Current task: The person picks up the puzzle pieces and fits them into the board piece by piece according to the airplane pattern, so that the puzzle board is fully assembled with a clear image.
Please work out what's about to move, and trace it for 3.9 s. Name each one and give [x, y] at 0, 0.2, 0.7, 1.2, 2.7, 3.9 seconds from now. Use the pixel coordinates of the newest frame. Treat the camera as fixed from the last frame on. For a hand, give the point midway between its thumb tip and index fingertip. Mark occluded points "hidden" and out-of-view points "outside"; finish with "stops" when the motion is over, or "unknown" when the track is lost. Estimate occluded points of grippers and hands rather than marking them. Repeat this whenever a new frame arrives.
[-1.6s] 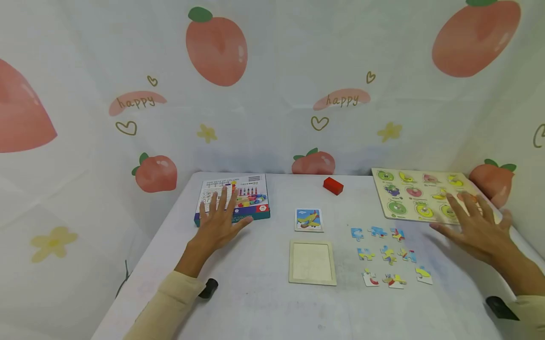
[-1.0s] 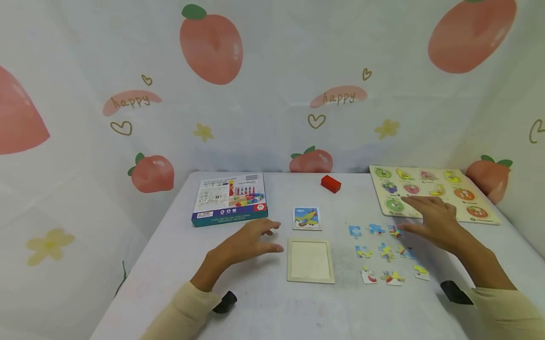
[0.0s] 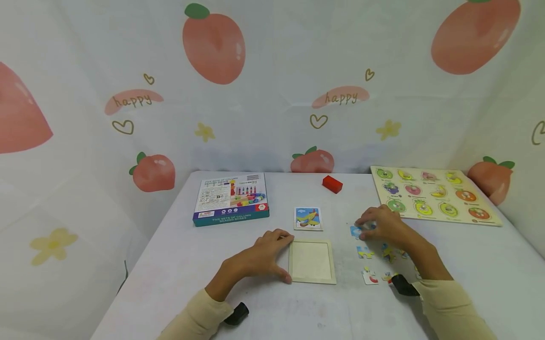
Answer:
blue corner puzzle piece with cloud: [356, 231] [356, 231] [355, 232] [352, 231] [300, 248] [298, 248]
right hand: [355, 233] [356, 235] [356, 236] [354, 235] [301, 252] [299, 249]

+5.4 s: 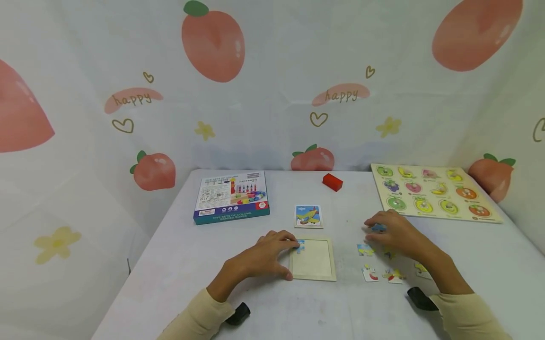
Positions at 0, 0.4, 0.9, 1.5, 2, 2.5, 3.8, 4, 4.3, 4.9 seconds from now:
blue sky edge puzzle piece: [377, 228] [377, 228] [376, 228] [375, 229] [372, 229] [353, 234] [310, 244] stops
right hand: [363, 235] [377, 230] [378, 232] [379, 234] [375, 233] [355, 240] [313, 248] stops

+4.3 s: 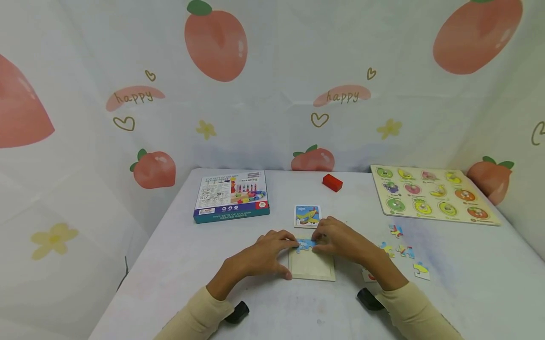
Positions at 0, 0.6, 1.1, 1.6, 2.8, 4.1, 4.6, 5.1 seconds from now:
right hand: [311, 249] [309, 249] [309, 249] [309, 248] [377, 232] [399, 234] stops

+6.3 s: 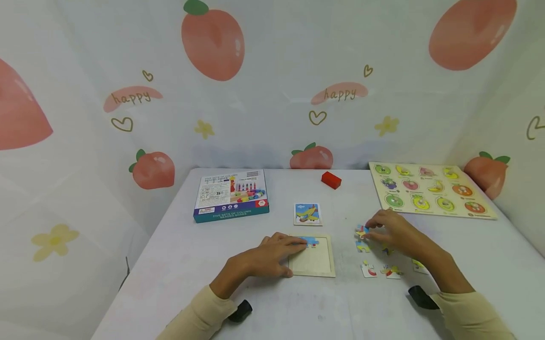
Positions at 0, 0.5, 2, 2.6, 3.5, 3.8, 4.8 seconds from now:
corner puzzle piece with red wing tip: [362, 233] [338, 240] [322, 242] stops
right hand: [363, 235] [340, 244] [322, 248] [321, 248] [324, 245] [335, 246] [363, 253]

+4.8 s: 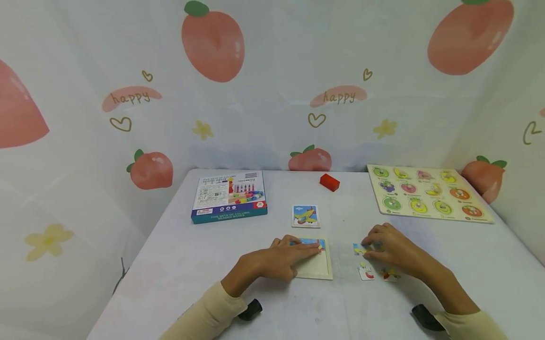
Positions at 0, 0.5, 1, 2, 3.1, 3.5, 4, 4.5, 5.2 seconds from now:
blue and yellow edge puzzle piece: [360, 248] [359, 249] [347, 248] [301, 251] [296, 255] stops
left hand: [307, 263] [302, 260] [294, 260] [292, 259] [292, 258] [292, 258] [292, 258] [292, 267] [293, 268]
right hand: [361, 255] [361, 256] [349, 253] [304, 256] [298, 260] [299, 259] [298, 259] [299, 258] [308, 251]

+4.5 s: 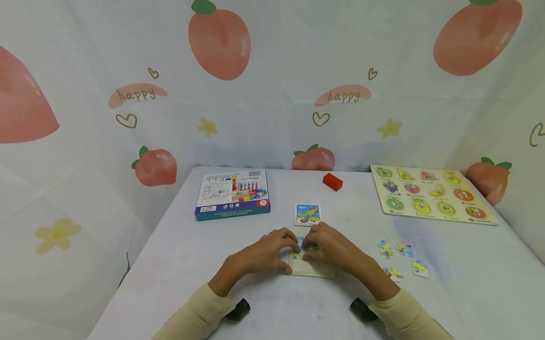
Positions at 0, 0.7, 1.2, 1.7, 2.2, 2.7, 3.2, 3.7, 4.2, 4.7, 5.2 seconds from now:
puzzle piece with yellow airplane body: [387, 249] [387, 249] [387, 249] [387, 249] [387, 249] [386, 249] [386, 250] [382, 248] [356, 248] [328, 251] [312, 252]
right hand: [301, 256] [310, 250] [343, 246] [376, 245] [392, 251] [389, 255] [388, 256] [384, 254] [358, 253] [331, 257] [315, 256]

